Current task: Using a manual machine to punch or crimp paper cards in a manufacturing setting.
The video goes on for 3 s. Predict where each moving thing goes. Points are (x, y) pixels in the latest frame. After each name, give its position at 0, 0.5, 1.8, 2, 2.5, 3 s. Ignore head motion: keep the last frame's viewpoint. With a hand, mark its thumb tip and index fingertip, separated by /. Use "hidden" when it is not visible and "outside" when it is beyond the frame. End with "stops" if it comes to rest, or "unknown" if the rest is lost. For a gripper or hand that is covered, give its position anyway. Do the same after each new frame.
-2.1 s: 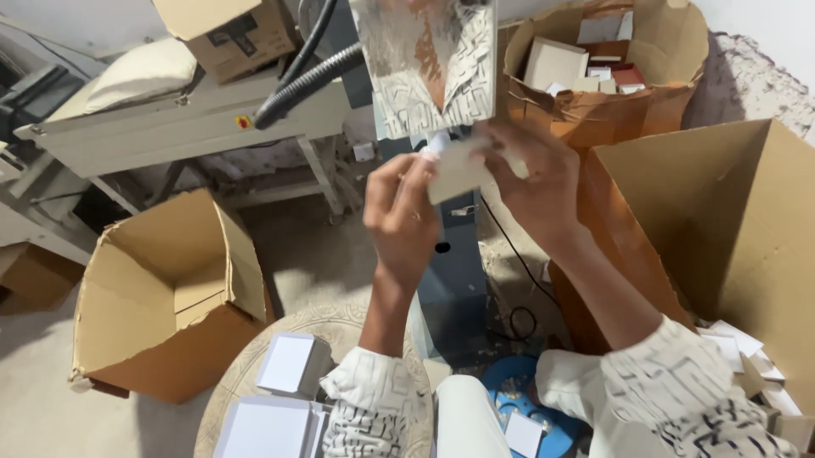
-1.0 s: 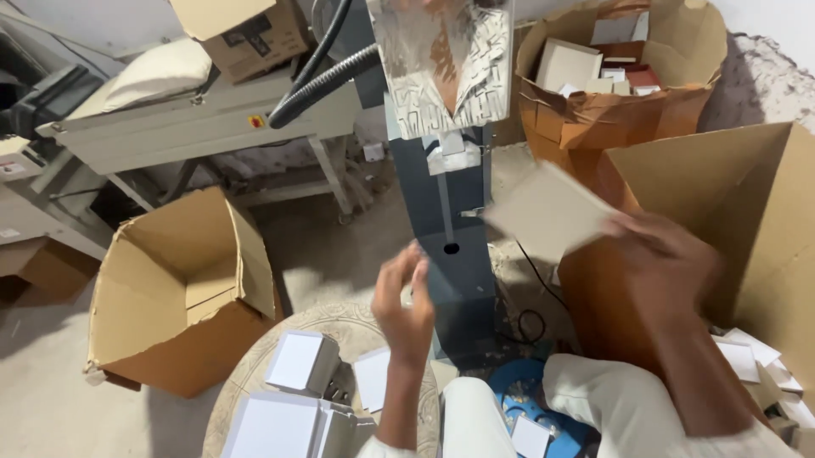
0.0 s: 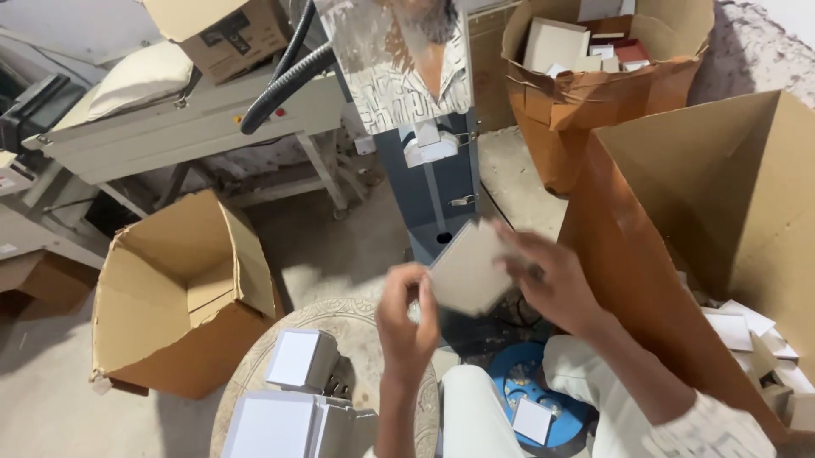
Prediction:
folded white-grey card: (469, 270) (439, 167) (433, 163) stops
left hand: (430, 283)/(427, 274) (390, 188)/(396, 155) (393, 174)/(396, 150) (393, 173)/(397, 152) (387, 173)/(390, 154) (388, 175)/(391, 155)
right hand: (503, 269)/(497, 225) (473, 159)/(464, 134) (468, 155)/(460, 138) (466, 157)/(461, 133) (467, 157)/(463, 127) (470, 160)/(472, 142)

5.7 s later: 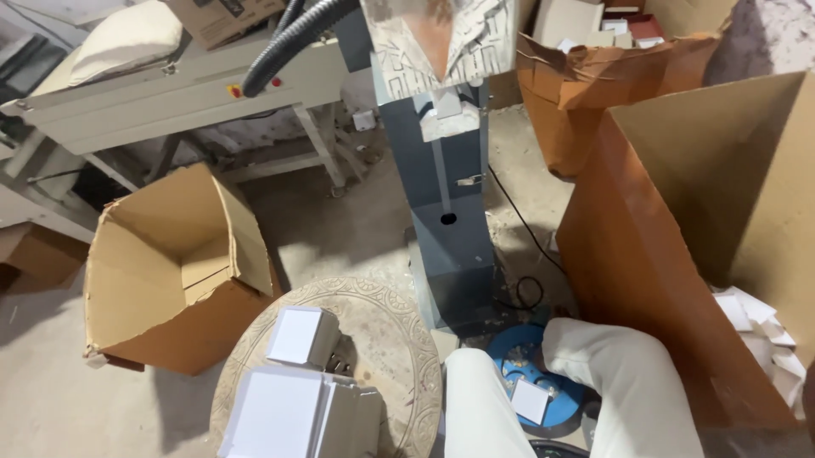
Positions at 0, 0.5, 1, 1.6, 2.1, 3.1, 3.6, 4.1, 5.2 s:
folded white-grey card: hidden hidden (329, 332) (450, 313) (457, 141) (449, 144) (455, 139) (450, 144) (441, 153)

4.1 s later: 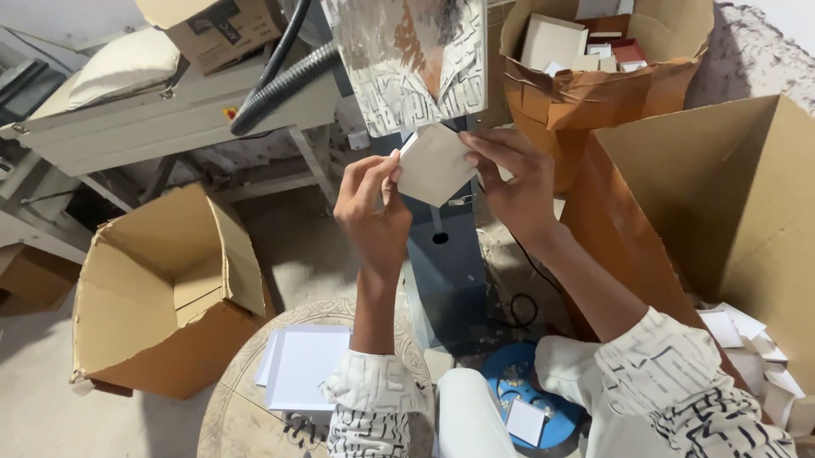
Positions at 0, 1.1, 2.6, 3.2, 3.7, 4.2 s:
folded white-grey card: hidden hidden (464, 243) (450, 159) (456, 144) (447, 163)
left hand: (389, 175)/(392, 149) (387, 177)/(384, 160) (416, 252)/(413, 250) (407, 163)/(418, 132) (417, 163)/(424, 144) (402, 170)/(407, 145)
right hand: (474, 158)/(464, 135) (461, 160)/(463, 137) (503, 249)/(499, 200) (485, 161)/(481, 129) (482, 152)/(478, 118) (485, 155)/(473, 127)

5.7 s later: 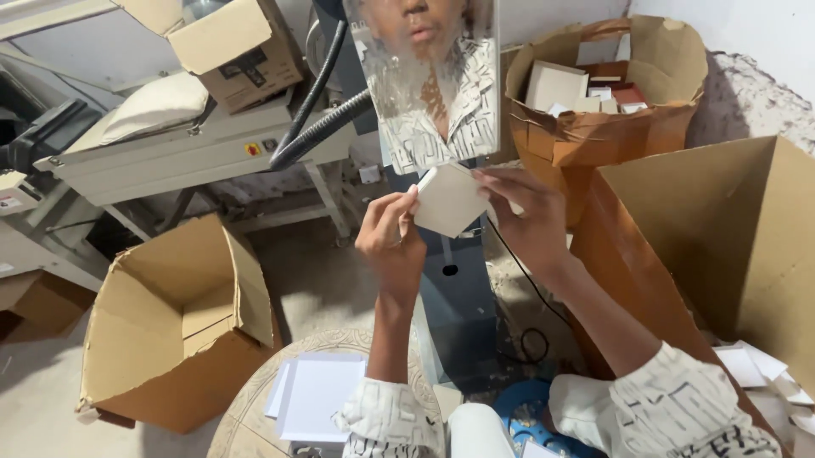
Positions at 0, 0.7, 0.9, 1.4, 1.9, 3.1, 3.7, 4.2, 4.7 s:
folded white-grey card: (450, 200) (458, 203) (468, 218) (743, 287) hidden hidden hidden hidden hidden
folded white-grey card: hidden hidden hidden (320, 390) (315, 381) (449, 194) stops
left hand: (405, 205)/(410, 183) (415, 206)/(413, 188) (423, 231)/(420, 215) (370, 389)/(363, 379) (345, 402)/(341, 396) (412, 191)/(419, 166) (403, 195)/(408, 173) (408, 196)/(414, 176) (402, 198)/(404, 180)
right hand: (485, 189)/(478, 172) (512, 196)/(508, 183) (525, 212)/(520, 197) (768, 315)/(766, 314) (737, 344)/(760, 320) (485, 185)/(477, 162) (478, 184)/(471, 162) stops

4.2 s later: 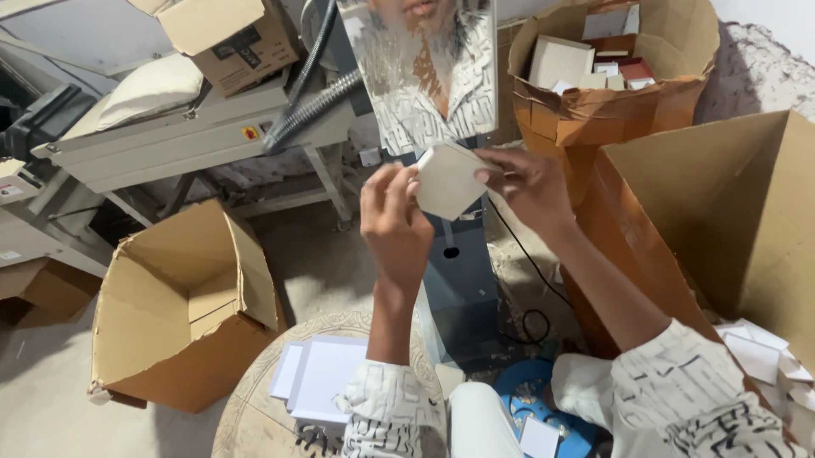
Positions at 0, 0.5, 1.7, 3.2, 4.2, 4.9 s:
folded white-grey card: hidden hidden hidden (473, 268) (460, 167) (450, 167)
left hand: (407, 184)/(413, 163) (401, 186)/(402, 167) (405, 186)/(408, 169) (434, 257)/(433, 253) (427, 175)/(436, 154) (416, 170)/(420, 150)
right hand: (481, 174)/(477, 152) (481, 174)/(473, 151) (489, 181)/(480, 156) (513, 269)/(501, 229) (484, 167)/(475, 142) (479, 166)/(474, 142)

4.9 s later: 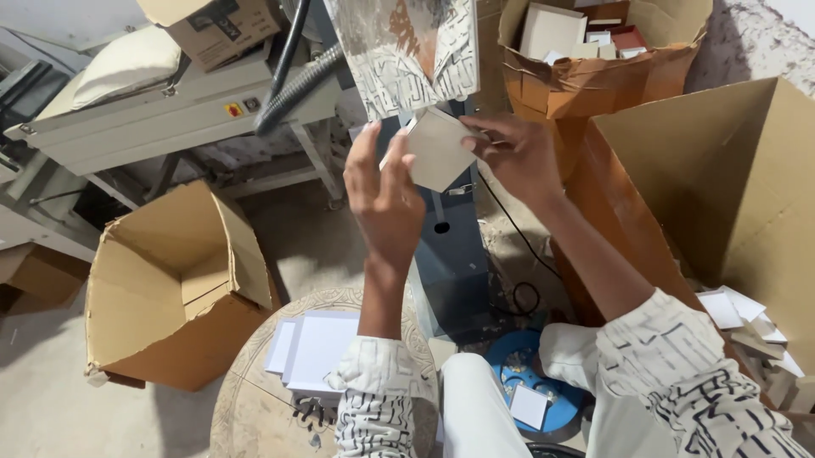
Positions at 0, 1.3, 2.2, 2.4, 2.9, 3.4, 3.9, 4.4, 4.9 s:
folded white-grey card: (437, 149) (430, 152) (429, 158) (430, 158) (563, 201) hidden hidden hidden hidden
folded white-grey card: hidden hidden hidden hidden hidden (325, 360) (447, 172) (435, 145) (430, 141)
left hand: (401, 152)/(404, 131) (390, 155)/(384, 136) (383, 169)/(380, 153) (383, 174)/(375, 168) (385, 276)/(373, 275) (362, 359)/(359, 361) (413, 165)/(404, 148) (394, 154)/(400, 122) (400, 154)/(402, 131)
right hand: (467, 147)/(462, 122) (460, 121)/(480, 82) (475, 150)/(486, 131) (484, 153)/(482, 139) (624, 219)/(627, 211) (706, 277)/(710, 271) (487, 160)/(480, 133) (473, 137)/(463, 114) (465, 127)/(463, 96)

